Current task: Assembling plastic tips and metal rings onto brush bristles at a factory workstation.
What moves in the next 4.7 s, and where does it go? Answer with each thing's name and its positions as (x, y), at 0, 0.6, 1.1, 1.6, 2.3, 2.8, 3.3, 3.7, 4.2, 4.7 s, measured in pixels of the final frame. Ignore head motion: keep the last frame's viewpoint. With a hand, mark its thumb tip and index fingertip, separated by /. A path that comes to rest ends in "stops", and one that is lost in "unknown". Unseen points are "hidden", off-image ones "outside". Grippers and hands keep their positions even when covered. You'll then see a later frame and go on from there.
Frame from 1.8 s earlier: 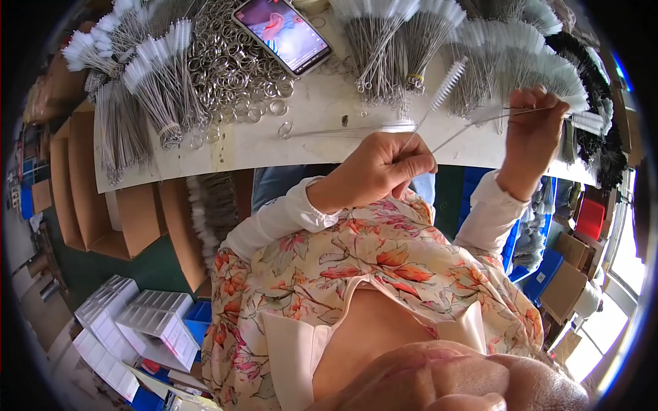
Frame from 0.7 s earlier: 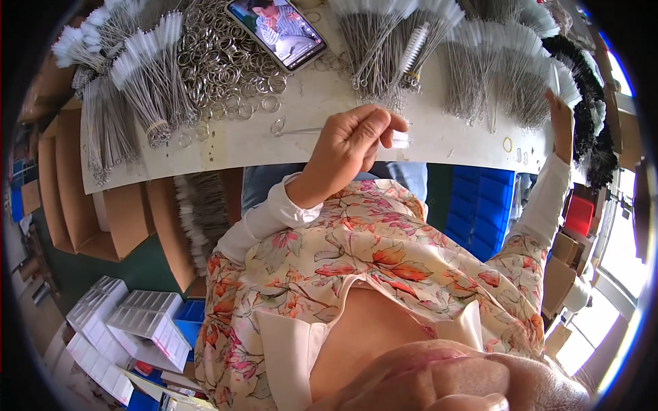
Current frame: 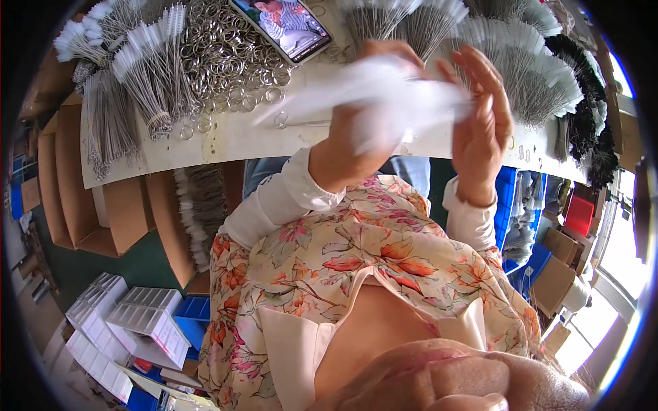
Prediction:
bunch of white-bristled wire brushes: (386, 101) (415, 160) (421, 163) (428, 166) (426, 189) (424, 192) (497, 159) (410, 171) (415, 175) (421, 179)
left hand: (415, 90)/(419, 73) (441, 120)/(453, 106) (445, 175)/(442, 81) (420, 180)/(416, 158) (418, 176)/(417, 158) (408, 188)/(419, 172) (296, 115)/(289, 105) (352, 164)/(349, 130) (385, 187)/(389, 171) (384, 179)/(395, 157)
right hand: (474, 94)/(463, 54) (479, 79)/(465, 66) (415, 138)/(408, 132) (425, 160)/(415, 170) (423, 164)/(409, 171) (415, 168)/(404, 177) (444, 135)/(448, 137) (405, 159)/(399, 159) (392, 178)/(389, 190) (402, 167)/(394, 174)

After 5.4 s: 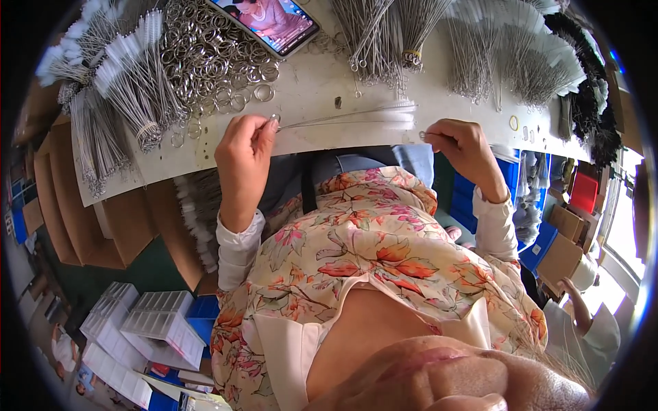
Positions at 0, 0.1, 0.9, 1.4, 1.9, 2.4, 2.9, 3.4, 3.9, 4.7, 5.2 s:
bunch of white-bristled wire brushes: (478, 147) (452, 145) (404, 161) (384, 163) (385, 162) (376, 126) (368, 123) (366, 124) (355, 125) stops
set of wire brushes on a metal ring: (347, 120) (348, 120) (388, 149) (375, 151) (377, 148) (345, 138) (350, 131) (354, 135) (352, 139) (348, 135) (355, 138)
left hand: (271, 123)/(264, 123) (273, 127)/(268, 128) (290, 139)/(298, 128) (290, 149)/(307, 125) (289, 140)/(312, 118) (302, 110)/(300, 69) (299, 92)/(304, 57) (304, 103)/(309, 67) (300, 104)/(304, 71) (293, 96)/(296, 66) (307, 100)/(312, 69)
right hand: (433, 138)/(432, 137) (403, 150)/(404, 145) (355, 168)/(346, 164) (335, 176)/(339, 169) (338, 171)/(338, 166) (352, 97)/(340, 111) (327, 85)/(323, 92) (337, 97)/(330, 104) (327, 98)/(317, 97) (330, 108)/(324, 95) (335, 99)/(324, 99)

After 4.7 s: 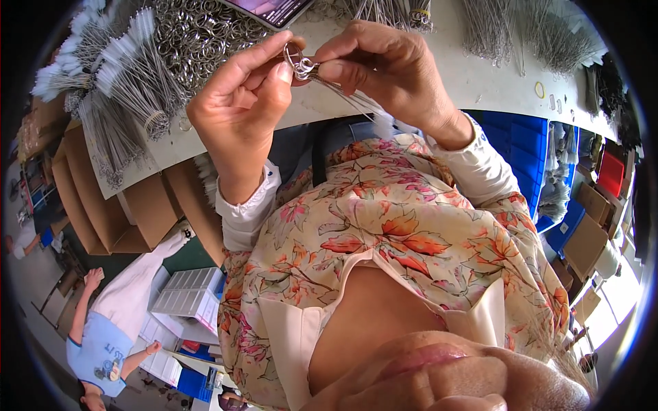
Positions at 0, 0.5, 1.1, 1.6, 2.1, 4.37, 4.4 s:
bunch of white-bristled wire brushes: (353, 95) (359, 92) (340, 96) (295, 121) (212, 171) hidden hidden
set of wire brushes on a metal ring: (347, 101) (356, 104) (332, 104) (280, 130) (204, 181) hidden hidden
left hand: (286, 66)/(285, 36) (302, 69)/(300, 36) (284, 66)/(292, 55) (209, 93)/(229, 85) (138, 168)/(159, 143) (116, 16)/(108, 24) (115, 20)/(108, 27)
right hand: (326, 74)/(319, 61) (332, 65)/(322, 66) (319, 71)/(312, 72) (278, 105)/(271, 105) (207, 155)/(204, 148) outside outside

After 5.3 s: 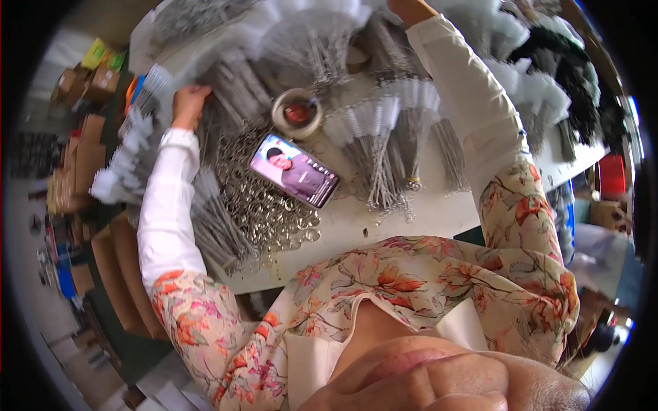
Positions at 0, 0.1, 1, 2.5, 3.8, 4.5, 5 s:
bunch of white-bristled wire brushes: hidden hidden hidden (161, 219) (422, 240) (387, 246) (449, 236)
left hand: (212, 84)/(210, 90) (210, 85)/(206, 92) (199, 91)/(200, 95) (182, 243)/(203, 234) (431, 225)/(438, 218) (378, 243)/(377, 234) (367, 248)/(359, 239)
right hand: outside outside (477, 13)/(480, 14) outside (453, 191)/(446, 189) (383, 242)/(385, 247) (413, 242)/(414, 239)

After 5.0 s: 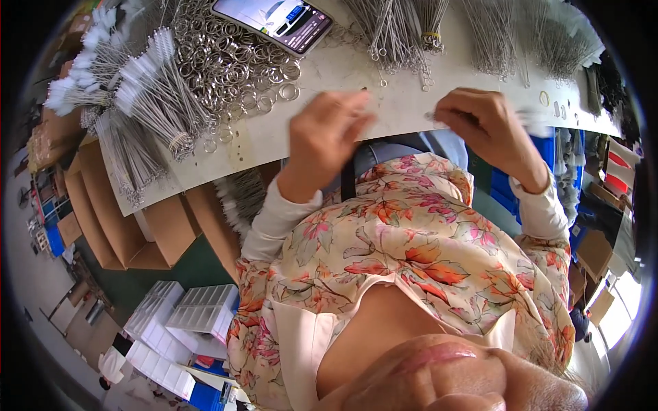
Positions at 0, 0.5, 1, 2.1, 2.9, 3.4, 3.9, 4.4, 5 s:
bunch of white-bristled wire brushes: (493, 119) (515, 103) (378, 97) (389, 106) (368, 110) (375, 121) (351, 117) (392, 105) (391, 106)
metal ring: (289, 91) (289, 90) (311, 85) (316, 114) (308, 92) (306, 97) (291, 101) (316, 119) (319, 120)
left hand: (373, 118)/(362, 102) (293, 94)/(286, 93) (275, 87)/(302, 83) (307, 113)/(309, 87) (303, 104)/(293, 76) (299, 104)/(297, 73) (287, 105)/(290, 77) (122, 141)/(123, 140) (135, 126)/(137, 129)
right hand: (442, 119)/(442, 118) (455, 103)/(451, 105) (346, 97)/(339, 92) (341, 137)/(336, 129) (326, 86)/(320, 93) (324, 97)/(315, 98) (315, 110)/(314, 112) (342, 118)/(334, 111) (351, 117)/(345, 112)

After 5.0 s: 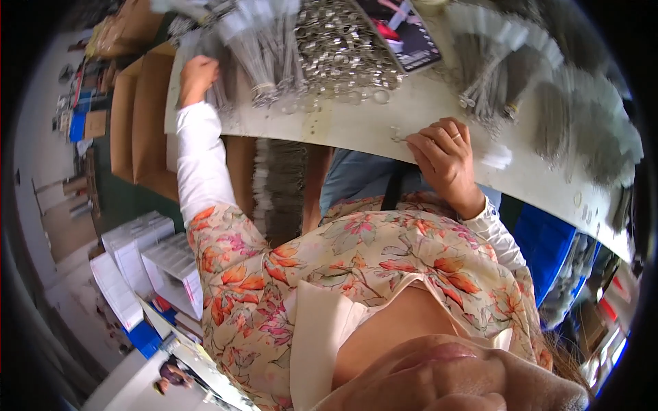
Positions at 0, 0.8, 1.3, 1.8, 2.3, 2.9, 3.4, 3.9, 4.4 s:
bunch of white-bristled wire brushes: hidden hidden hidden (178, 14) (259, 36) (484, 91) (497, 185) (596, 228) hidden
left hand: (214, 62)/(214, 65) (265, 30)/(251, 41) (236, 32)/(237, 35) (189, 35)/(194, 20) (280, 64)/(302, 62) (494, 128)/(504, 111) (516, 170)/(524, 161) (501, 190)/(514, 178) (487, 199)/(495, 193)
right hand: (420, 142)/(418, 135) (499, 52)/(498, 58) (611, 107)/(605, 101) (629, 168)/(628, 168) (564, 105)/(564, 100) (499, 122)/(499, 104) (553, 149)/(545, 136) (560, 184)/(557, 192) (489, 204)/(481, 210)

